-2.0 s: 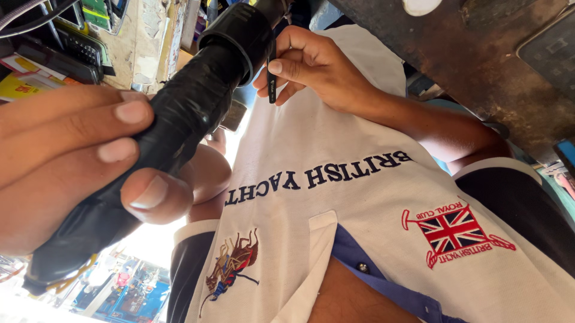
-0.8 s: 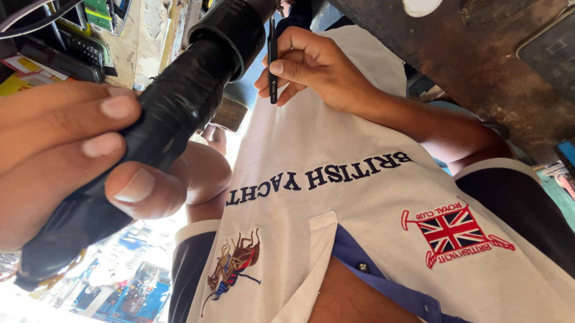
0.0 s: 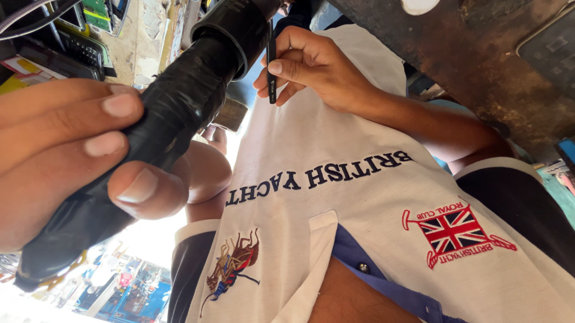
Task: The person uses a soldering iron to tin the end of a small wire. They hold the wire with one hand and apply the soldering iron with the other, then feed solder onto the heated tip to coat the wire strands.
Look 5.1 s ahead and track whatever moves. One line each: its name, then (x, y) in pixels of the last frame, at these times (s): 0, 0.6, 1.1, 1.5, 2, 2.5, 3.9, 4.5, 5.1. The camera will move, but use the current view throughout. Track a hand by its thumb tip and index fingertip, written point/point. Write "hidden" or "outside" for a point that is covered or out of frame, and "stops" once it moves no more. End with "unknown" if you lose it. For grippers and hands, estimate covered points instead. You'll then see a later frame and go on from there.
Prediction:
black taped hot air gun: hidden hidden hidden hidden (180, 119) (170, 113) (168, 112) (172, 110) (180, 117)

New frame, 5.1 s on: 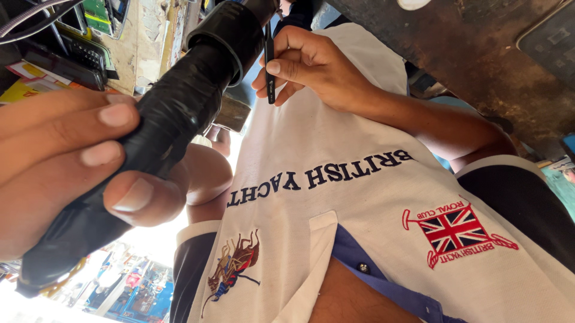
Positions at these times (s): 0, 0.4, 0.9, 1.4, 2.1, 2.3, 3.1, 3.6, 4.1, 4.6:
black taped hot air gun: (165, 127) (168, 129) (169, 128) (165, 126) (154, 129) (154, 129) (157, 125) stops
black tweezers: (270, 61) (269, 61) (270, 60) (271, 60) (271, 53) (272, 53) (275, 50) stops
left hand: (116, 143)/(67, 141) (99, 147)/(41, 149) (111, 148)/(58, 149) (107, 144)/(52, 145) (155, 136)/(117, 137) (157, 136)/(120, 137) (161, 135)/(124, 138) (162, 134)/(125, 137) (145, 139)/(101, 145) (128, 141)/(78, 147)
right hand: (273, 64)/(269, 68) (273, 64)/(268, 68) (274, 63)/(270, 67) (274, 62)/(270, 66) (275, 55)/(272, 60) (276, 56)/(272, 60) (278, 54)/(276, 59) stops

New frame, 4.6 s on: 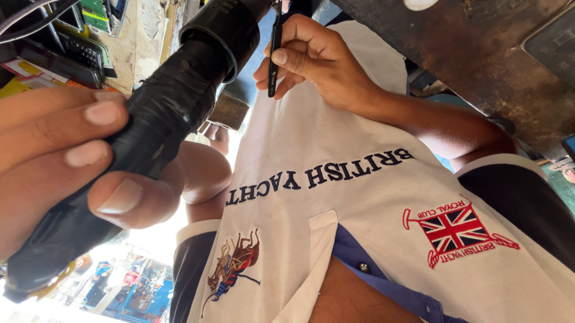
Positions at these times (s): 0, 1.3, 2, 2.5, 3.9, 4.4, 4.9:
black taped hot air gun: (155, 123) (168, 132) (171, 131) (165, 126) (164, 137) (149, 147) (107, 168)
black tweezers: (276, 49) (276, 50) (275, 49) (278, 48) (276, 49) (271, 46) (336, 49)
left hand: (125, 143)/(73, 150) (114, 150)/(63, 152) (133, 161)/(103, 154) (143, 166)/(100, 161) (170, 200)/(105, 170) (164, 199)/(106, 144) (75, 273)/(23, 262)
right hand: (279, 53)/(276, 59) (279, 53)/(278, 57) (279, 51)/(276, 54) (281, 50)/(279, 53) (279, 49)/(277, 53) (274, 51)/(274, 54) (340, 44)/(336, 48)

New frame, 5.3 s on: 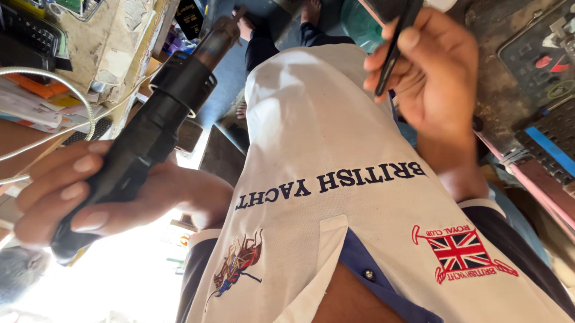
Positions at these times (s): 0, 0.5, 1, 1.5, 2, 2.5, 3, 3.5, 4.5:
black taped hot air gun: (144, 144) (249, 9) outside hidden hidden outside hidden hidden hidden
black tweezers: (397, 45) (357, 44) outside hidden hidden hidden hidden hidden outside
left hand: (71, 225)/(71, 188) (148, 84)/(176, 40) outside (252, 52)/(264, 49) (251, 54)/(265, 58) (251, 50)/(264, 58) (235, 52)/(248, 58) (265, 31)/(275, 35) (261, 26)/(273, 31)
right hand: (411, 38)/(393, 43) (309, 60)/(305, 21) outside unknown

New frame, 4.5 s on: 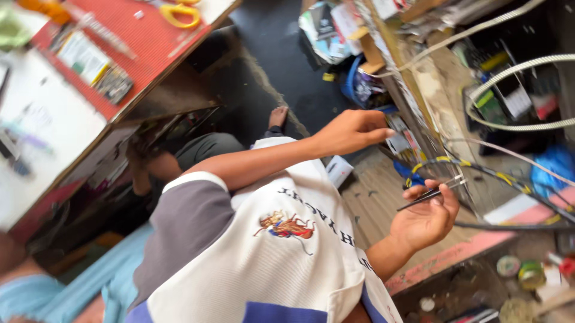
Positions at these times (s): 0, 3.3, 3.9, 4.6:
green-handled soldering iron: hidden hidden (569, 202) (477, 195)
small coil of copper wire: hidden (345, 107) (366, 118) (388, 116)
left hand: (391, 136)/(377, 138) (359, 104)/(356, 110) (377, 121)/(375, 122) (399, 127)/(408, 116)
right hand: (436, 199)/(444, 186) outside outside (475, 222)/(485, 209)

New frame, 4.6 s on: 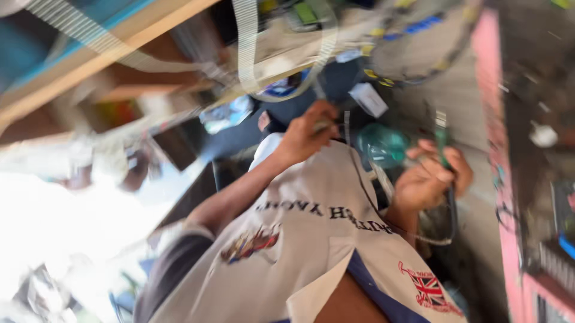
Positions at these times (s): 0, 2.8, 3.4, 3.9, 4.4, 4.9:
green-handled soldering iron: (441, 144) (472, 37) (522, 44) (568, 51) (467, 140) (433, 155)
small coil of copper wire: (319, 126) hidden hidden (156, 190) (276, 99) (311, 101)
right hand: (454, 171)/(460, 150) (472, 106)/(473, 37) (513, 44)/outside outside (483, 171)/(480, 145) (440, 187)/(440, 163)

